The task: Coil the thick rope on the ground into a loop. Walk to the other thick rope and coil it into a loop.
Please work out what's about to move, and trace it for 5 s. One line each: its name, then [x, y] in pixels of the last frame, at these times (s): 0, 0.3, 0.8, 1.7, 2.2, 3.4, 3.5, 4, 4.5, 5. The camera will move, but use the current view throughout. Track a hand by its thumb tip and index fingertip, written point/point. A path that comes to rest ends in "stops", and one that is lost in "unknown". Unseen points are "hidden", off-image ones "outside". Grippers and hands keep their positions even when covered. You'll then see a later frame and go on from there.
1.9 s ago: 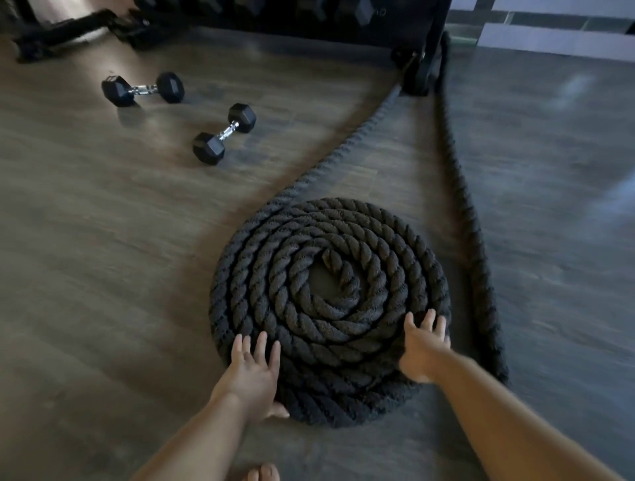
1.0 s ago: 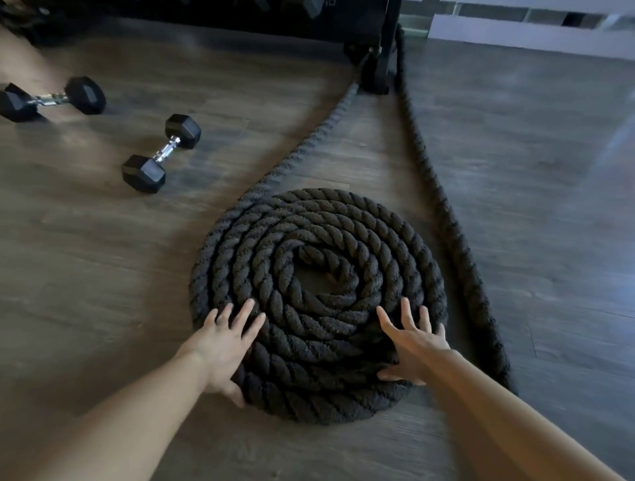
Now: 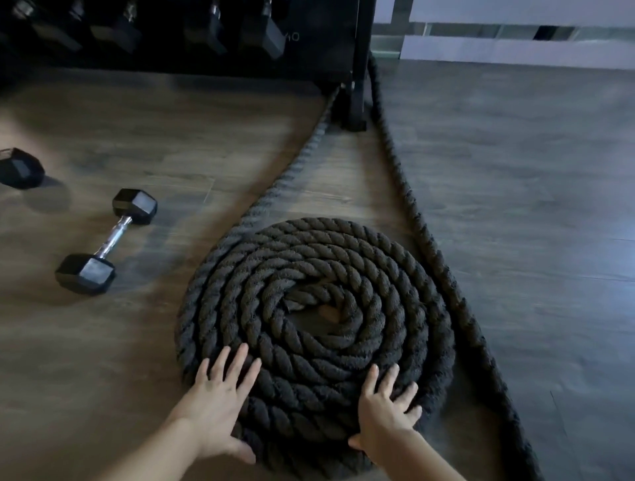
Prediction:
thick black rope: [317, 339] [309, 304] [306, 263] [302, 238] [301, 217] [302, 191] [302, 190] [301, 184] stops
left hand: [258, 457]/[259, 357] [307, 401]/[274, 324] [347, 334]/[295, 286] [328, 288]/[290, 246] [325, 265]/[301, 222] [311, 241]/[311, 210] [311, 240]/[310, 216] [305, 172]/[288, 159] [292, 77]/[250, 56] unknown
right hand: [350, 432]/[377, 365] [378, 353]/[396, 308] [356, 321]/[394, 271] [369, 254]/[385, 211] [337, 253]/[353, 216] [341, 223]/[341, 196] [340, 223]/[342, 197] [334, 130]/[339, 146] [306, 49]/[334, 31] unknown

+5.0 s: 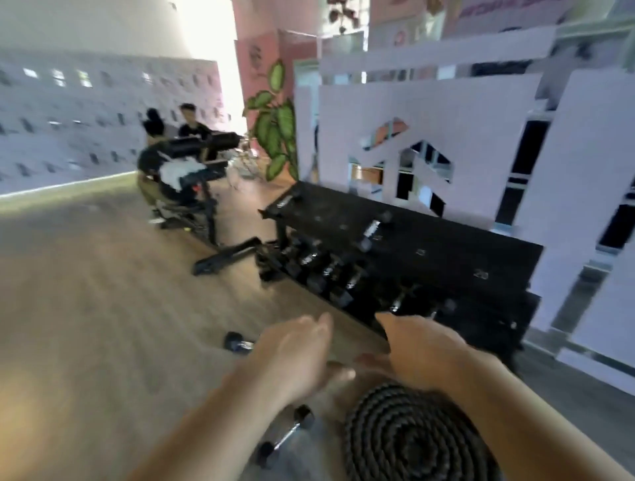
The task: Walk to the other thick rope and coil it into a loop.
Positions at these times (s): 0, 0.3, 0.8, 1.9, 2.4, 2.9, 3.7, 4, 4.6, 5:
left hand: [356, 370]/[327, 326] [64, 421]/[21, 342] unknown
right hand: [351, 356]/[373, 318] outside/[119, 360] unknown

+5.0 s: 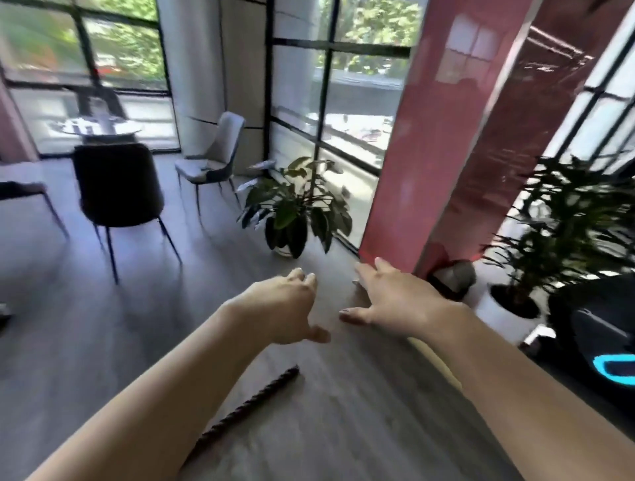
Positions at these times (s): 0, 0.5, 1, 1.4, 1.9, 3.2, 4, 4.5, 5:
thick black rope: [243, 410] [243, 410] [243, 410] [243, 410] [243, 410] outside outside outside [234, 476]
left hand: [332, 336]/[312, 276] [293, 249]/[262, 221] [292, 240]/[252, 232] [279, 261]/[238, 263] [243, 294]/[209, 301] [275, 396]/[262, 411] [290, 423]/[265, 428] [269, 441]/[255, 450] [257, 423]/[243, 455]
right hand: [335, 312]/[353, 262] [285, 236]/[280, 203] [286, 224]/[260, 200] [276, 251]/[238, 233] [235, 283]/[205, 269] [273, 380]/[275, 377] [271, 403]/[262, 404] [255, 419]/[247, 434] [239, 438]/[238, 432]

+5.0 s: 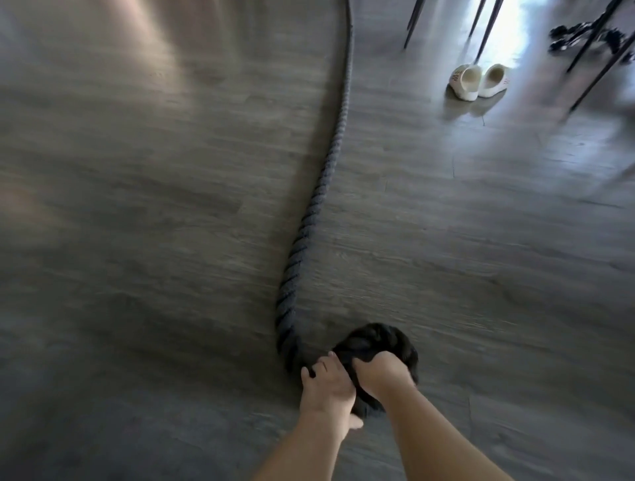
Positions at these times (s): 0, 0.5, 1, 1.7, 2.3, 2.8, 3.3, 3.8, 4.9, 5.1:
thick black rope: [332, 357] [354, 378] [333, 339] [332, 316] [338, 272] [342, 261] [341, 255] [352, 232] [355, 191] [358, 191]
left hand: [359, 420]/[327, 347] [334, 424]/[339, 368] [268, 323]/[298, 307] [288, 316]/[325, 279] [332, 295]/[317, 269] [307, 277]/[328, 255] [298, 247]/[332, 219] [331, 242]/[331, 207] [356, 189]/[355, 172] [330, 186]/[350, 162]
right hand: [358, 357]/[373, 369] [337, 357]/[369, 368] [331, 344]/[357, 314] [325, 315]/[322, 289] [345, 274]/[382, 272] [344, 262]/[392, 270] [349, 247]/[396, 244] [342, 219]/[389, 226] [360, 180]/[380, 169] [366, 182]/[380, 166]

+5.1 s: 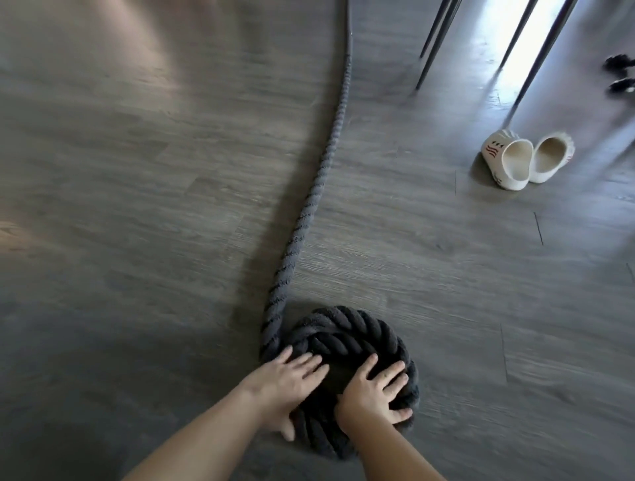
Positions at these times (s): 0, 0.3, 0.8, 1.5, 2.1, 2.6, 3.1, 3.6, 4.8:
thick black rope: [342, 377] [343, 373] [343, 331] [339, 320] [330, 278] [314, 227] [317, 232] [320, 210] [332, 168]
left hand: [284, 425]/[325, 358] [281, 401]/[319, 345] [322, 388]/[317, 328] [272, 294]/[330, 282] [276, 305]/[327, 264] [317, 279]/[312, 232] [261, 247]/[315, 212] [292, 246]/[312, 196] [292, 195]/[312, 157]
right hand: [351, 395]/[377, 355] [351, 395]/[379, 348] [341, 348]/[399, 339] [340, 343]/[393, 321] [339, 304]/[374, 279] [318, 249]/[363, 246] [319, 251]/[362, 242] [338, 230]/[374, 216] [346, 175]/[372, 156]

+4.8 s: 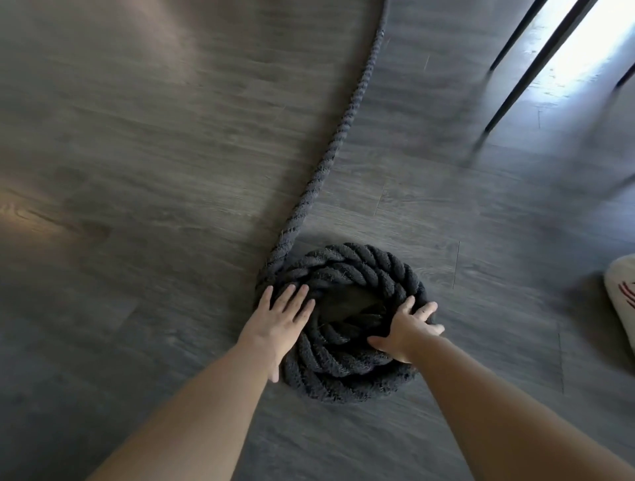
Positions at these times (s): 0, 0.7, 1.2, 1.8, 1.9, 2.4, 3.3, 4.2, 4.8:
thick black rope: [344, 319] [348, 275] [351, 271] [334, 248] [332, 235] [334, 183] [343, 160] [364, 130] [364, 132]
left hand: [272, 375]/[313, 296] [339, 349]/[317, 277] [266, 287]/[323, 238] [283, 284]/[322, 228] [294, 281]/[318, 223] [348, 222]/[335, 184] [332, 206]/[325, 158] [328, 164]/[349, 130] [318, 159]/[343, 124]
right hand: [367, 336]/[414, 293] [337, 324]/[390, 288] [339, 320]/[373, 281] [357, 290]/[372, 246] [369, 286]/[386, 249] [342, 225]/[382, 205] [361, 197]/[392, 178] [382, 144]/[416, 128] [383, 141]/[416, 123]

